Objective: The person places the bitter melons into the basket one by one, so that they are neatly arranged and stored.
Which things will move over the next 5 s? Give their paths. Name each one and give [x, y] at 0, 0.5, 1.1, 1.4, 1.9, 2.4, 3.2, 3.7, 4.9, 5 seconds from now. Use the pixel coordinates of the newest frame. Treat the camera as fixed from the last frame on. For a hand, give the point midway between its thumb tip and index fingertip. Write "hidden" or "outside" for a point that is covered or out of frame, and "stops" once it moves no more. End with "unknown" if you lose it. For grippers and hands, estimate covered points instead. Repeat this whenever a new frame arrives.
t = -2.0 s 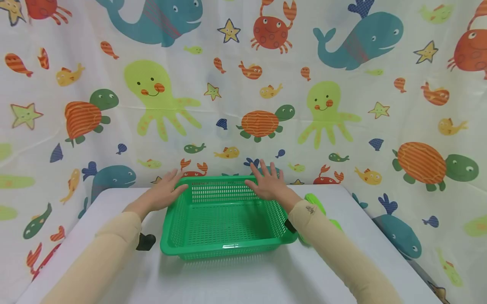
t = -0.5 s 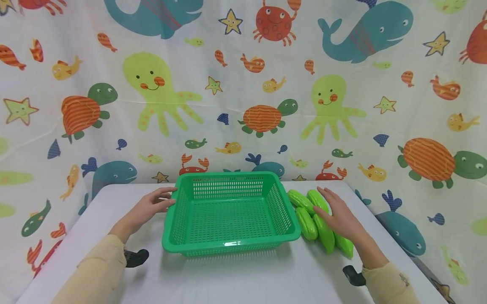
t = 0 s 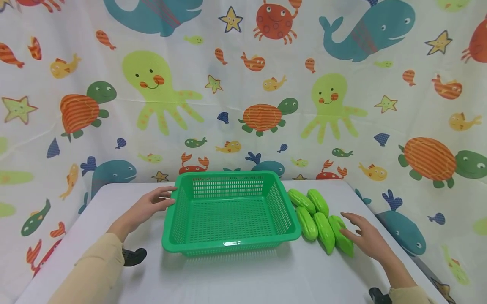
green bitter melon: [340, 235] [341, 235] [342, 238] [342, 238] [343, 226] [320, 196] [257, 182] [237, 188] [204, 203] [203, 204]
right hand: [337, 223] [334, 230] [333, 233] [332, 234] [335, 220] [313, 188] [248, 176] [227, 181] [192, 197] [191, 199]

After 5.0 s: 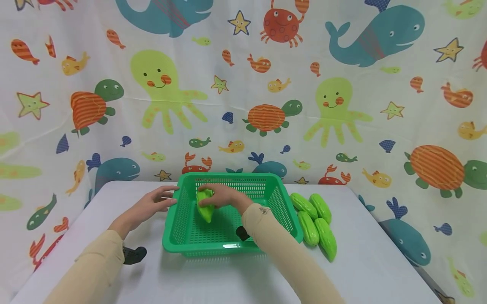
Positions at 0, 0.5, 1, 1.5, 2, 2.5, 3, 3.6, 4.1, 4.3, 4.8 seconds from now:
right hand: [193, 199] [190, 203] [188, 205] [185, 200] [186, 196] [200, 192] [217, 183] [252, 178] [290, 182] [303, 191] [314, 214]

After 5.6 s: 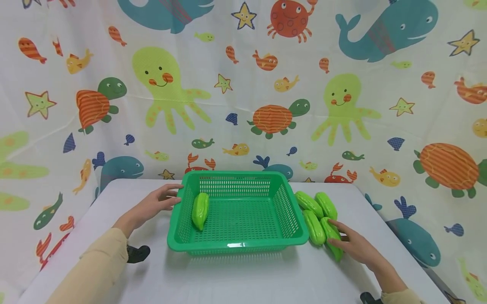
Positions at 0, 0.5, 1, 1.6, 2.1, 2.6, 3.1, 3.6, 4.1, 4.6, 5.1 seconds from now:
green bitter melon: [333, 238] [332, 238] [333, 238] [331, 219] [310, 196] [292, 184] [279, 180] [262, 181] [243, 183] [229, 194] [220, 205]
right hand: [324, 232] [325, 234] [326, 233] [324, 211] [302, 191] [284, 178] [271, 172] [251, 174] [233, 176] [216, 189] [208, 200]

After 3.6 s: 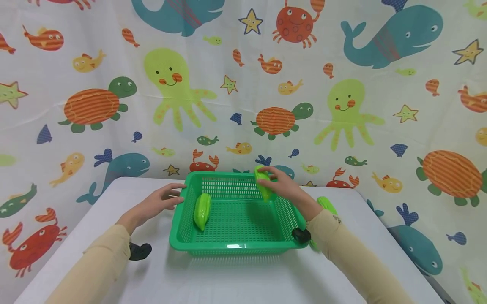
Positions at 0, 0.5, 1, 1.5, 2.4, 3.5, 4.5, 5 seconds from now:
green bitter melon: [263, 183] [245, 185] [231, 195] [222, 206] [219, 210] stops
right hand: [253, 176] [235, 177] [219, 190] [210, 200] [207, 204] [220, 195] [261, 189] [292, 199]

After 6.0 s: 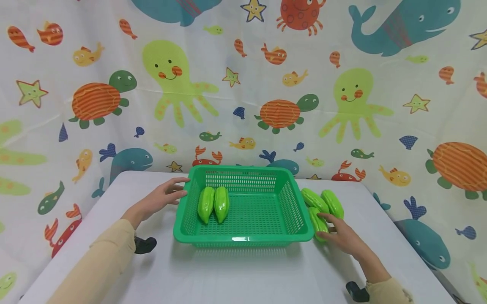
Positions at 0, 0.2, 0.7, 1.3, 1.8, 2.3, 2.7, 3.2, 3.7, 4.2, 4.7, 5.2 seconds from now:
green bitter melon: [318, 225] [318, 224] [319, 225] [321, 222] [325, 206] [318, 192] [303, 179] [281, 170] [262, 181] [247, 185] [241, 197] [240, 202]
right hand: [314, 226] [313, 226] [311, 226] [315, 222] [318, 204] [311, 189] [297, 176] [275, 168] [253, 178] [236, 182] [230, 194] [230, 199]

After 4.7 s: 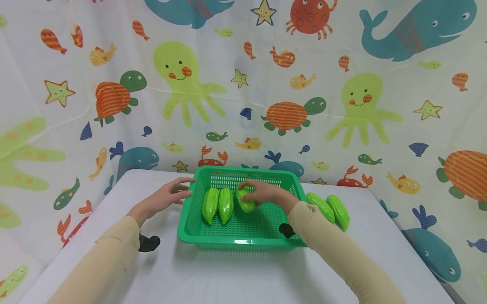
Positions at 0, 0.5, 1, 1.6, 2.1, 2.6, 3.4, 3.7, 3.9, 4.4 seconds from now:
green bitter melon: [246, 198] [244, 204] [242, 206] stops
right hand: [234, 195] [234, 200] [232, 203] [231, 204] [233, 202] [233, 202] [266, 186] [285, 183] [299, 182] [325, 192]

